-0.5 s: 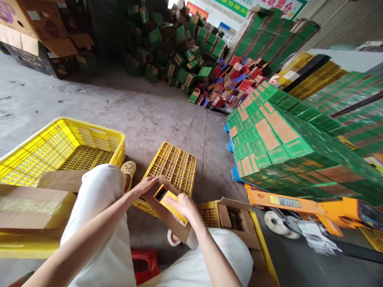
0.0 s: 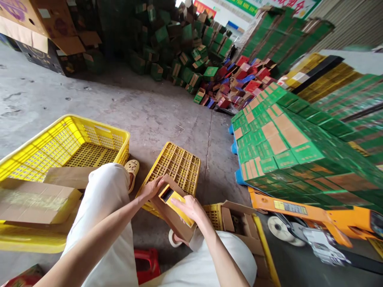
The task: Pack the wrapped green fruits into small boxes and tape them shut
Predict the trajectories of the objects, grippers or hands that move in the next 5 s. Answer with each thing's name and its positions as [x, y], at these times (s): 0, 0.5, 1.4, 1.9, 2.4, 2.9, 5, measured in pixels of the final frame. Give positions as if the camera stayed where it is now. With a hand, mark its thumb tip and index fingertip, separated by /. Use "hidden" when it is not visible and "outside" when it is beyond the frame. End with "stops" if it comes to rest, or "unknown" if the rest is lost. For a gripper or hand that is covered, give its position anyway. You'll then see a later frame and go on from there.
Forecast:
yellow tape dispenser: [178, 206] [181, 211] [186, 214] [185, 215] [184, 214] [188, 217] [192, 212]
left hand: [165, 179]/[164, 178] [165, 190]/[170, 180] [168, 215]/[173, 189] [167, 221]/[175, 196] [167, 220]/[175, 194] [167, 219]/[175, 194] [168, 210]/[179, 193]
right hand: [172, 201]/[178, 209] [176, 203]/[182, 213] [182, 207]/[186, 216] [181, 206]/[187, 216] [180, 208]/[185, 215] [186, 212]/[192, 219] [190, 203]/[193, 213]

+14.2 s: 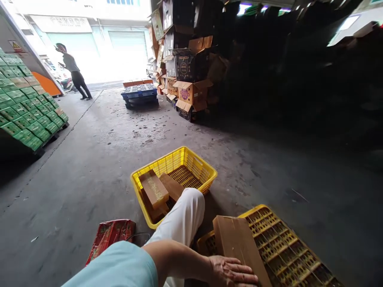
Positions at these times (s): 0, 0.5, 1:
small brown cardboard box: [238, 251] [238, 273] [235, 274]

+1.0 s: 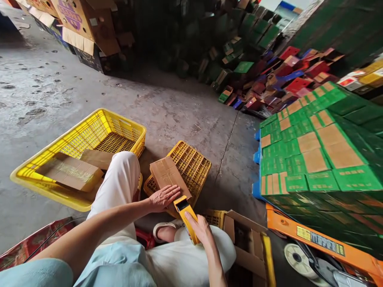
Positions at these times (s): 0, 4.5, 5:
small brown cardboard box: [170, 183] [178, 198] [177, 197]
left hand: [169, 211]/[181, 193] [172, 167]/[169, 167] [187, 178]/[192, 172]

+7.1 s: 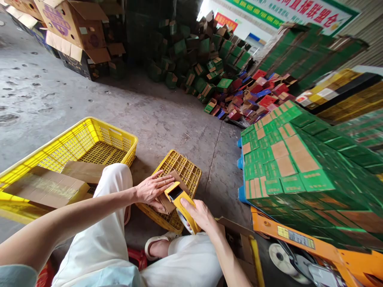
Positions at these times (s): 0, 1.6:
yellow tape dispenser: [183, 207] [194, 224]
left hand: [164, 210]/[176, 183] [169, 216]/[182, 195]
right hand: [181, 198]/[186, 211] [191, 212]/[195, 226]

